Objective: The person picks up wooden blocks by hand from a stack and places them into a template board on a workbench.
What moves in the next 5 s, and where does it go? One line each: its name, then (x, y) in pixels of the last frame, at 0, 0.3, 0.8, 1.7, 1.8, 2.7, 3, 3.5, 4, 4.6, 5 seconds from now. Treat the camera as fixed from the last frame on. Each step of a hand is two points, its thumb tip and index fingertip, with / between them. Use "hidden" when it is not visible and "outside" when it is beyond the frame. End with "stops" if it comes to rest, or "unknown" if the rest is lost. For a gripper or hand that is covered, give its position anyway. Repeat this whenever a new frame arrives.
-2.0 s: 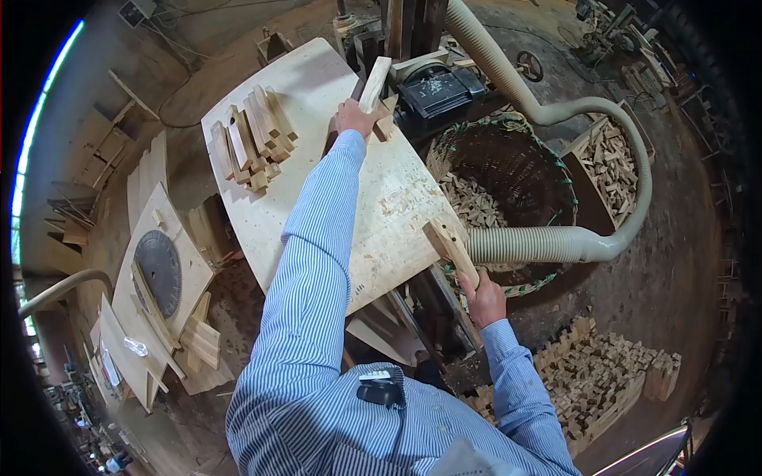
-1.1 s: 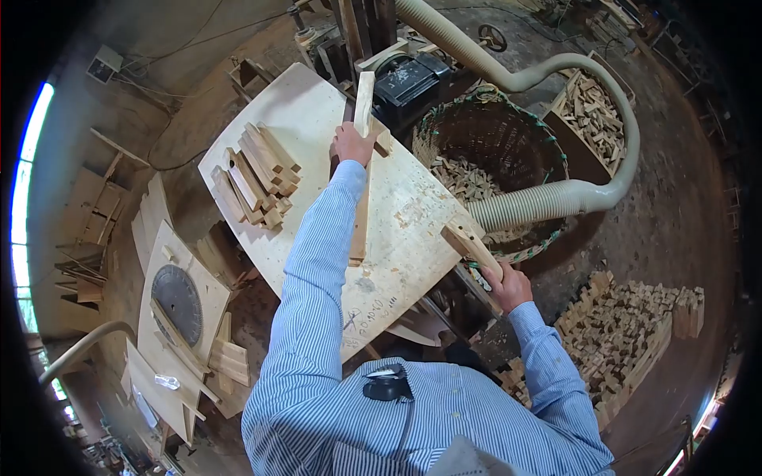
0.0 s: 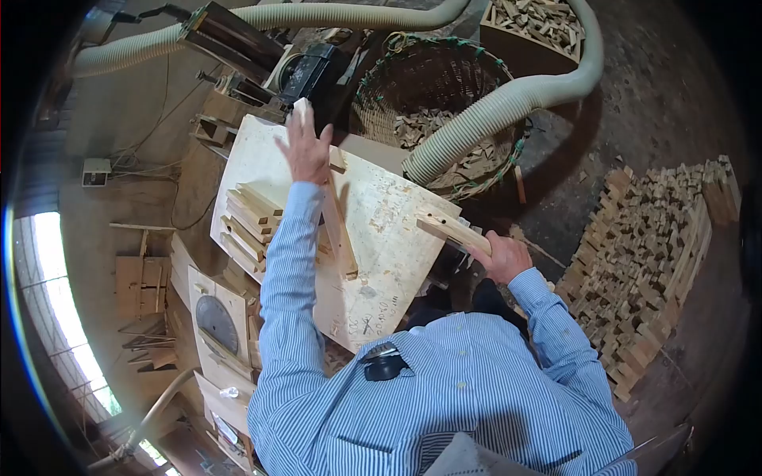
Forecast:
sliding plywood template board with fence and handle: (337, 228) (330, 232) (324, 234) (328, 230) (329, 229) (331, 228) (333, 228) (331, 227) (328, 224) (298, 208) (286, 205)
short wooden block: hidden hidden (236, 205) (285, 168) (290, 165) (296, 164) (292, 153) (300, 150) (297, 148) (275, 139) (266, 137)
short wooden block: hidden hidden (258, 196) (241, 188) stops
left hand: (331, 128)/(307, 108) (283, 213)/(260, 208) (271, 214)/(252, 207) (282, 189)/(278, 180) (293, 185)/(291, 175) (295, 169)/(288, 171) (303, 165)/(293, 166) (303, 161)/(297, 159) (302, 162)/(295, 157) (277, 151)/(273, 147) (268, 146)/(265, 142)
right hand: (471, 249)/(488, 241) (468, 246)/(488, 246) (471, 245)/(489, 245) (469, 246)/(489, 245) (469, 246)/(489, 245) (471, 246)/(490, 246) (471, 247)/(489, 242) (470, 247)/(487, 239) (469, 245)/(487, 241) (428, 222)/(448, 220) (406, 213)/(429, 211)

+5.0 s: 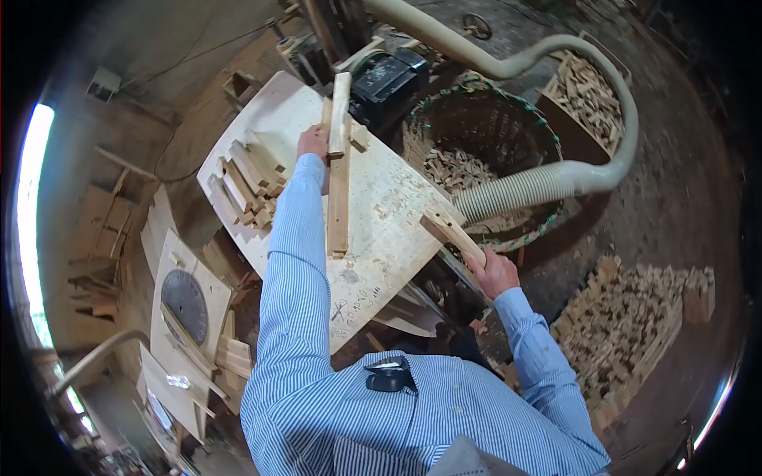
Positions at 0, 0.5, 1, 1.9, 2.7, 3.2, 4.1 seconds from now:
sliding plywood template board with fence and handle: (336, 205) (353, 225) (377, 243) (382, 244) (354, 214) (366, 224) (386, 252)
short wooden block: (326, 119) (333, 128) (359, 150) (363, 141) (340, 124) (350, 130) (365, 154)
left hand: (326, 130)/(321, 124) (333, 141)/(328, 136) (350, 166)/(339, 159) (361, 157)/(356, 153) (338, 131)/(333, 128) (348, 138)/(342, 134) (358, 169)/(347, 165)
right hand: (468, 257)/(484, 260) (482, 272)/(497, 275) (504, 295)/(515, 295) (509, 300)/(521, 300) (486, 269)/(499, 270) (497, 277)/(510, 282) (513, 303)/(524, 303)

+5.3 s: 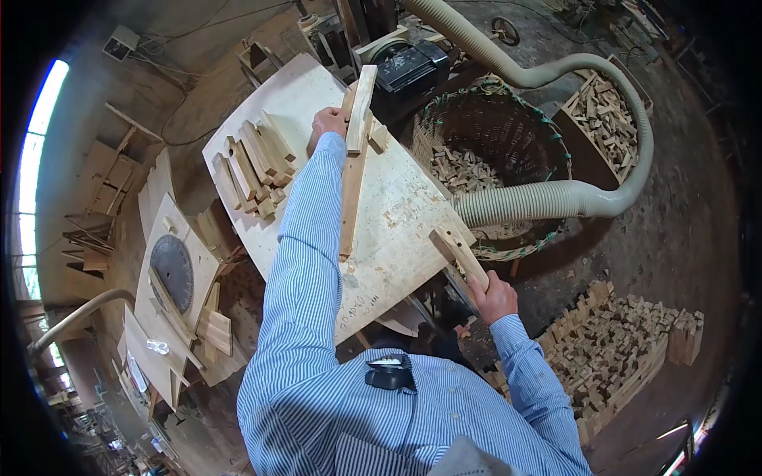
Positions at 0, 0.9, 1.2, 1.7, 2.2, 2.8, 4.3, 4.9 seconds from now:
sliding plywood template board with fence and handle: (346, 200) (361, 218) (363, 227) (361, 223) (362, 220) (360, 220) (358, 214) (362, 223)
short wooden block: (349, 105) (361, 119) (358, 126) (366, 130) (369, 120) (369, 116) (359, 113) (368, 124)
left hand: (345, 110)/(343, 111) (362, 126)/(355, 120) (349, 138)/(344, 124) (357, 135)/(354, 140) (363, 129)/(362, 131) (364, 122)/(363, 125) (355, 112)/(354, 115) (364, 124)/(355, 116)
right hand: (472, 279)/(487, 283) (487, 297)/(500, 300) (491, 308)/(504, 312) (491, 309)/(505, 312) (491, 309)/(504, 312) (489, 308)/(501, 308) (485, 295)/(498, 300) (492, 308)/(504, 311)

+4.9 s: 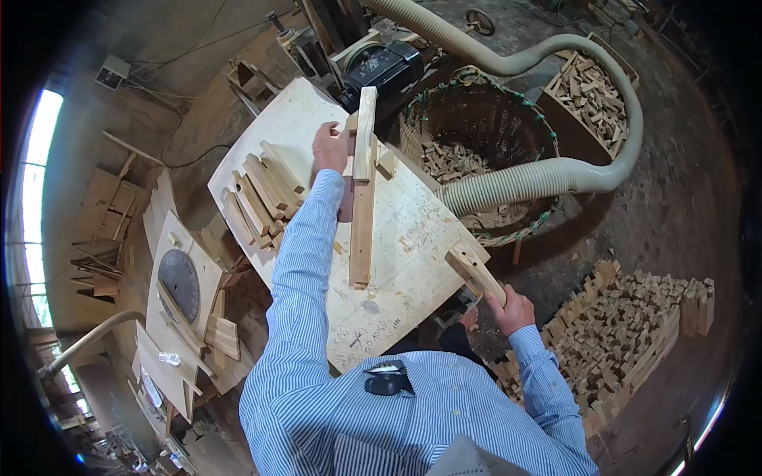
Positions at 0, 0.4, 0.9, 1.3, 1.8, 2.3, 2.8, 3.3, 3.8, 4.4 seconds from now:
short wooden block: (351, 129) (354, 124) (355, 118) hidden hidden hidden (379, 116) (399, 112) (387, 133) (386, 130)
left hand: (347, 130)/(339, 123) (349, 126)/(349, 127) (353, 116)/(351, 120) (362, 112)/(360, 116) (363, 114)/(363, 119) (361, 114)/(364, 119) (363, 117)/(364, 122) (359, 113)/(353, 109) (385, 118)/(386, 118) (381, 120)/(378, 117)
right hand: (489, 294)/(503, 296) (488, 295)/(503, 296) (487, 294)/(501, 295) (487, 294)/(501, 296) (488, 294)/(502, 298) (491, 283)/(501, 282) (382, 102)/(387, 101) (413, 111)/(413, 110) (382, 144)/(387, 117) (392, 123)/(391, 115)

